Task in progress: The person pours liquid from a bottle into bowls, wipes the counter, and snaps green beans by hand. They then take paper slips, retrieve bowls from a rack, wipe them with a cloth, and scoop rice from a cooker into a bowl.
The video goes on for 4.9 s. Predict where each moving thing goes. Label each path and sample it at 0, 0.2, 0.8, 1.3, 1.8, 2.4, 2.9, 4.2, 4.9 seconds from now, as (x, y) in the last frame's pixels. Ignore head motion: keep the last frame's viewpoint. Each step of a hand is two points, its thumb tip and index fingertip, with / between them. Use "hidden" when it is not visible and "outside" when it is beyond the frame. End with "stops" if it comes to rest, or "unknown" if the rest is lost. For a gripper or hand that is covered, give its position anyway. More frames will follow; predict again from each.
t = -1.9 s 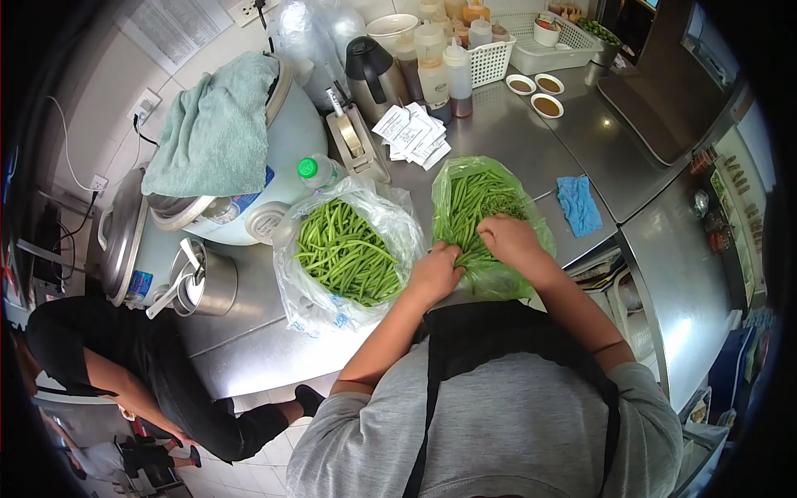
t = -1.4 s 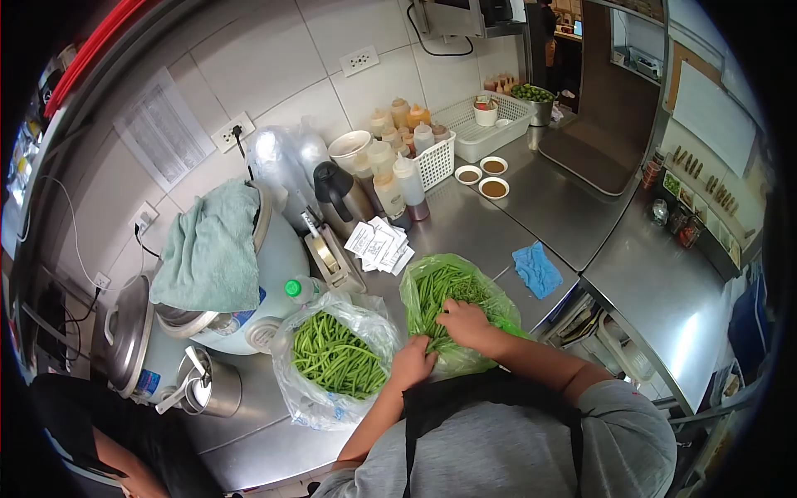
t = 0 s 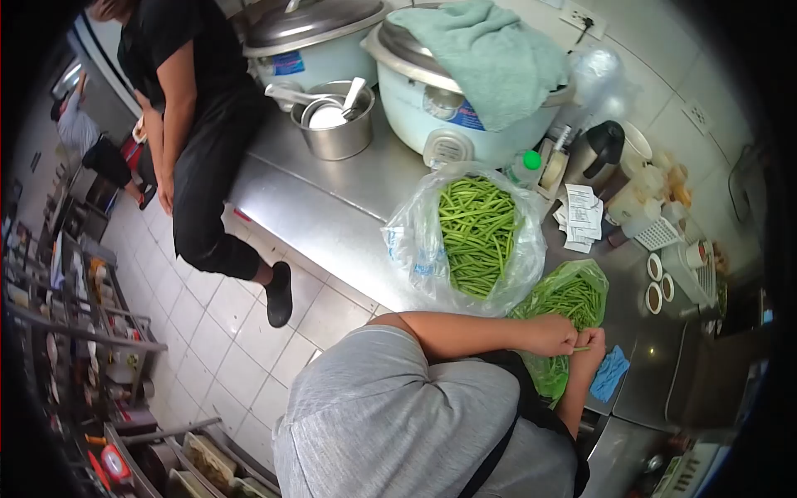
single green bean: (580, 347) (578, 341) (569, 322) (585, 313) (610, 300) hidden hidden hidden hidden
left hand: (565, 349)/(561, 346) (575, 320)/(576, 318) (574, 299)/(571, 300) (572, 301)/(570, 299) (583, 270)/(578, 272) (484, 213)/(462, 182) (758, 253)/(762, 243) unknown
right hand: (585, 331)/(584, 334) (576, 327)/(570, 325) (563, 348)/(558, 347) (605, 337)/(595, 337) (631, 343)/(627, 344) (624, 358)/(624, 356) (638, 346)/(636, 345) (638, 344)/(636, 342) (624, 330)/(612, 322)

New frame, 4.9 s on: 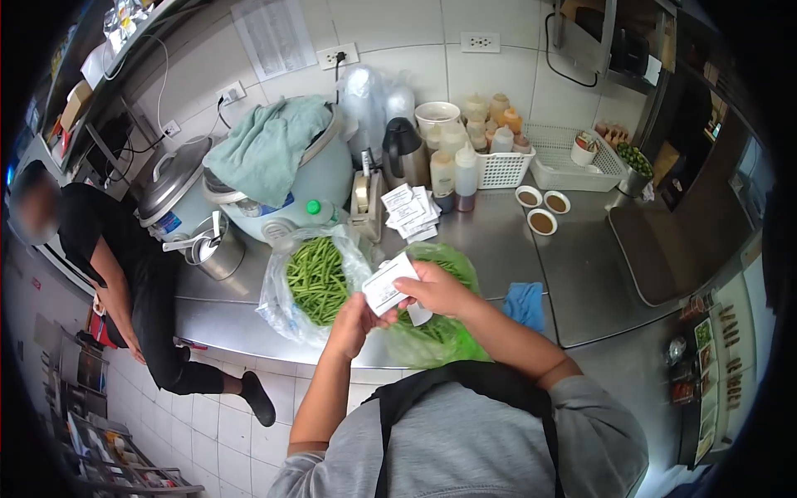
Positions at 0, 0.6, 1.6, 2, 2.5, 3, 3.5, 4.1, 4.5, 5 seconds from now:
long white order slip: (416, 309) (330, 155) hidden hidden hidden hidden hidden hidden hidden hidden
curled printed order slip: (390, 285) (251, 310) (243, 385) (264, 486) outside outside hidden hidden hidden hidden
small white paper slip: hidden (241, 296) (225, 393) (255, 487) outside hidden hidden hidden hidden (151, 491)
left hand: (359, 290)/(387, 294) (237, 316)/(249, 305) (255, 395)/(249, 385) (284, 497)/(276, 488) outside unknown
right hand: (395, 283)/(385, 283) (345, 147)/(345, 141) (304, 125)/(298, 124) (239, 472)/(254, 473) outside unknown

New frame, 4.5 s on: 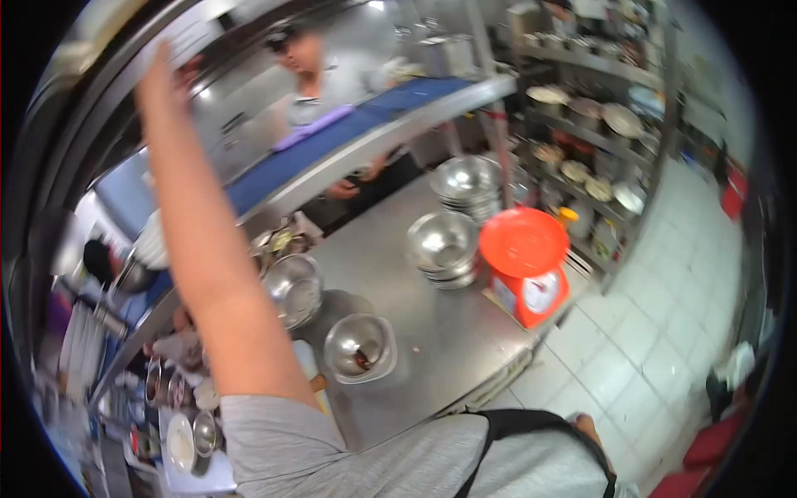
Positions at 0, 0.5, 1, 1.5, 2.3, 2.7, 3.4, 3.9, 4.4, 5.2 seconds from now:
small white paper slip: hidden (680, 352) (710, 279) (723, 237) (714, 172) (692, 124) (628, 6) hidden hidden hidden
right hand: (570, 424)/(574, 422) (685, 357)/(684, 359) (713, 287)/(713, 289) (727, 242)/(727, 243) (715, 168)/(714, 169) (693, 122)/(691, 117) (631, 9)/(628, 5) (624, 10)/(621, 8) (693, 109)/(691, 112) (705, 271)/(702, 272)

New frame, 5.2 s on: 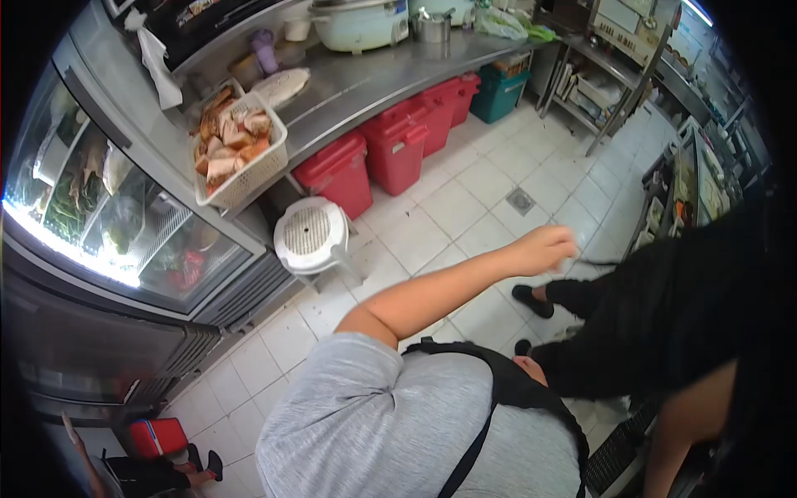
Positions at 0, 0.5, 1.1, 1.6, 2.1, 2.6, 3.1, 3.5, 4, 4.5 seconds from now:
left hand: (576, 249)/(570, 256) (360, 314)/(358, 321) (498, 131)/(494, 132) (510, 151)/(503, 154) (556, 125)/(553, 129) (632, 102)/(630, 103) (649, 96)/(646, 97) (656, 90)/(654, 91) (668, 85)/(666, 86) (662, 75)/(662, 75)
right hand: (515, 360)/(512, 362) (546, 295)/(545, 299) (572, 232)/(572, 235) (617, 228)/(617, 230) (628, 162)/(628, 165) (655, 174)/(655, 180) (672, 142)/(671, 146) (665, 122)/(664, 126) (677, 107)/(676, 109) (676, 93)/(674, 94)

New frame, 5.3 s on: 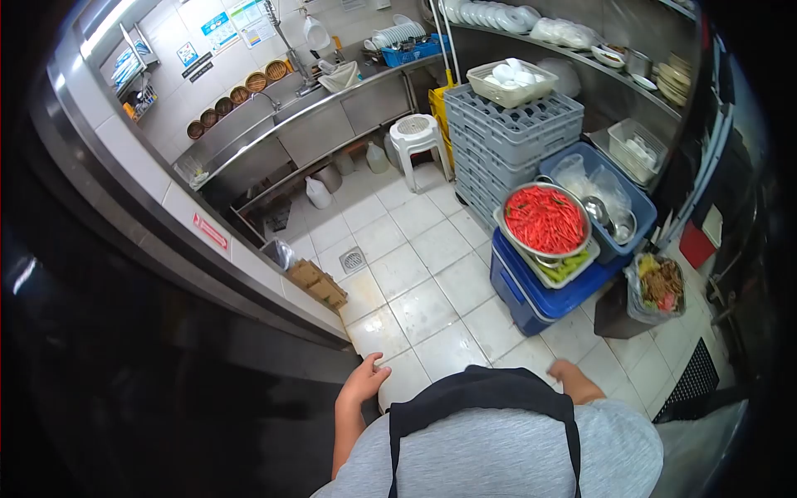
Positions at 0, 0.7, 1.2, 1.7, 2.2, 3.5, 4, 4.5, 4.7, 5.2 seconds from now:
second stack of white bowls: (523, 78) (523, 78) (523, 78) (523, 78) (523, 78) (523, 78) (519, 77) (530, 83) (537, 87) (519, 69)
left hand: (389, 369)/(381, 356) (345, 227)/(339, 225) (399, 140)/(397, 138) (418, 105)/(419, 106) (479, 57)/(483, 60) (492, 53)/(496, 57) (488, 66)/(495, 69) (487, 69)/(493, 72) (487, 69)/(493, 72) (489, 61)/(495, 64)
right hand: (545, 375)/(550, 373) (450, 205)/(451, 208) (506, 108)/(506, 109) (496, 71)/(501, 71) (507, 61)/(515, 54) (508, 60)/(515, 67) (509, 62)/(526, 61) (513, 75)/(516, 66) (522, 76)/(528, 72) (516, 61)/(523, 54)

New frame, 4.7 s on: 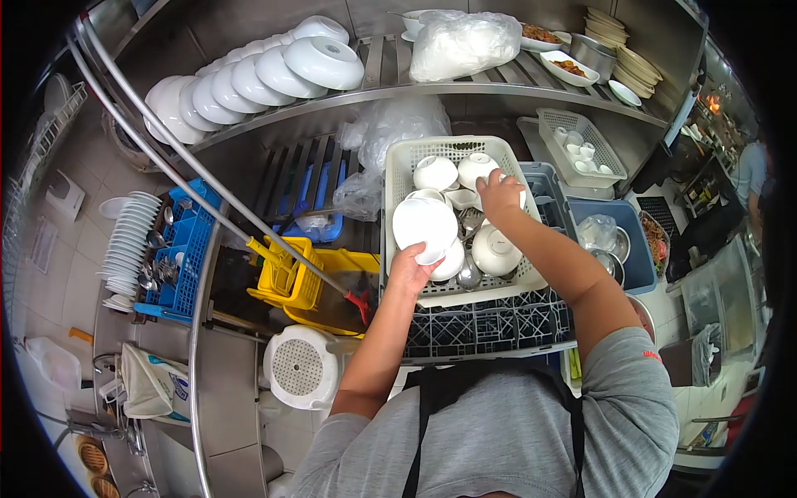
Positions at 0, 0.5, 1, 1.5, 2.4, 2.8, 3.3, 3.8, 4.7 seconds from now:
stack of white bowls: (425, 228) (440, 221) (429, 238) (429, 241) (390, 248) (400, 260) (403, 263) (404, 269) (537, 412)
second stack of white bowls: (509, 195) (482, 190) (461, 210) (458, 215) (417, 224) (427, 240) (431, 245) (433, 255) (556, 409)
off-white ceramic bowl: (496, 250) (496, 250) (496, 250) (496, 250) (486, 255) (494, 249) (491, 260) (504, 232) (578, 419)
left hand: (424, 242)/(424, 231) (429, 226)/(430, 215) (416, 236)/(423, 226) (416, 236)/(420, 223) (383, 256)/(401, 229) (392, 272)/(410, 246) (392, 276)/(413, 251) (393, 281)/(412, 254) (532, 421)/(546, 402)
right hand: (489, 199)/(486, 179) (509, 192)/(506, 159) (474, 228)/(480, 191) (470, 246)/(473, 193) (483, 277)/(485, 226) (487, 256)/(503, 214) (484, 268)/(497, 231) (525, 234)/(505, 209) (615, 428)/(593, 400)

